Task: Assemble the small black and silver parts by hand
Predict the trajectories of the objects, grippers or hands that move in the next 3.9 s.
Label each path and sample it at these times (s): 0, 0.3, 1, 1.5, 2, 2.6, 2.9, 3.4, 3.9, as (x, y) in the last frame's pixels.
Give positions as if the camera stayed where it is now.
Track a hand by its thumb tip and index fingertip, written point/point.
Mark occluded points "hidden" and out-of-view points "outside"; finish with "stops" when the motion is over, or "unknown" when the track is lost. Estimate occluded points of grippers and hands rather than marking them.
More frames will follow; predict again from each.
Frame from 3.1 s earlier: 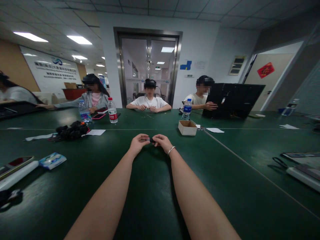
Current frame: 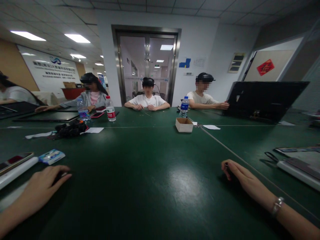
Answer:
black and silver connector body: hidden (133, 151) (150, 143) stops
right hand: (228, 161)/(223, 170) (223, 169)/(226, 168) (224, 165)/(223, 170) (227, 163)/(225, 170) (227, 163)/(223, 169) (228, 163)/(223, 171) (225, 164)/(221, 163) (228, 162)/(226, 173) (225, 163)/(224, 166)

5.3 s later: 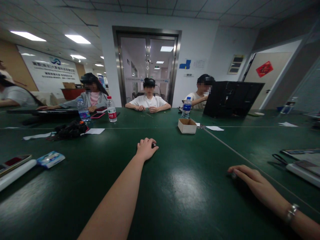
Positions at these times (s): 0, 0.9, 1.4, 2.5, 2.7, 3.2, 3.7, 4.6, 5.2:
black and silver connector body: (154, 144) (147, 139) (144, 137) (150, 135) (150, 135) (152, 137) stops
left hand: (159, 147)/(156, 143) (158, 138)/(158, 140) (137, 132)/(144, 133) (151, 137)/(150, 133) (150, 135)/(148, 132) (150, 137)/(149, 134) stops
right hand: (235, 169)/(229, 173) (212, 151)/(207, 147) (142, 141)/(144, 137) (151, 134)/(152, 133) (152, 133)/(152, 133) (153, 133)/(154, 132) stops

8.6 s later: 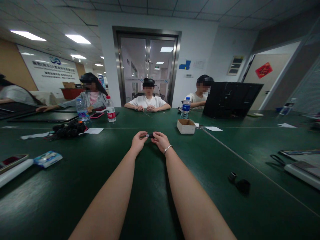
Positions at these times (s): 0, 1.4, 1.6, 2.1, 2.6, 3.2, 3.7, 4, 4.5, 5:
left hand: (148, 137)/(147, 133) (148, 135)/(147, 136) (147, 133)/(147, 139) (148, 136)/(147, 136) (146, 134)/(146, 136) (147, 132)/(146, 141) (146, 136)/(147, 136) (146, 135)/(147, 140) stops

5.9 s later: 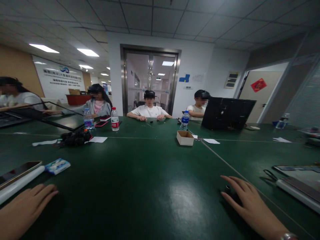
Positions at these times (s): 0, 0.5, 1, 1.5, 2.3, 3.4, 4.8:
small black sleeve with silver rim: (227, 189) hidden hidden hidden (151, 147) stops
right hand: (224, 192)/(220, 177) (175, 162)/(170, 159) (147, 152)/(147, 143) (151, 153)/(153, 150) (151, 152)/(152, 149) (151, 149)/(151, 146) (154, 145)/(154, 144)

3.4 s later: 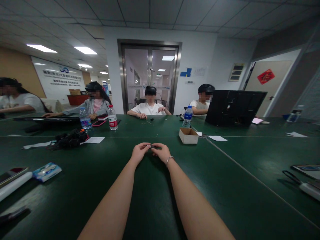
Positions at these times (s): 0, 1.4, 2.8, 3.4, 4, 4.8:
left hand: (151, 146)/(150, 144) (151, 146)/(151, 144) (151, 146)/(151, 145) (151, 145)/(150, 149) (150, 144)/(149, 151) (151, 144)/(149, 152)

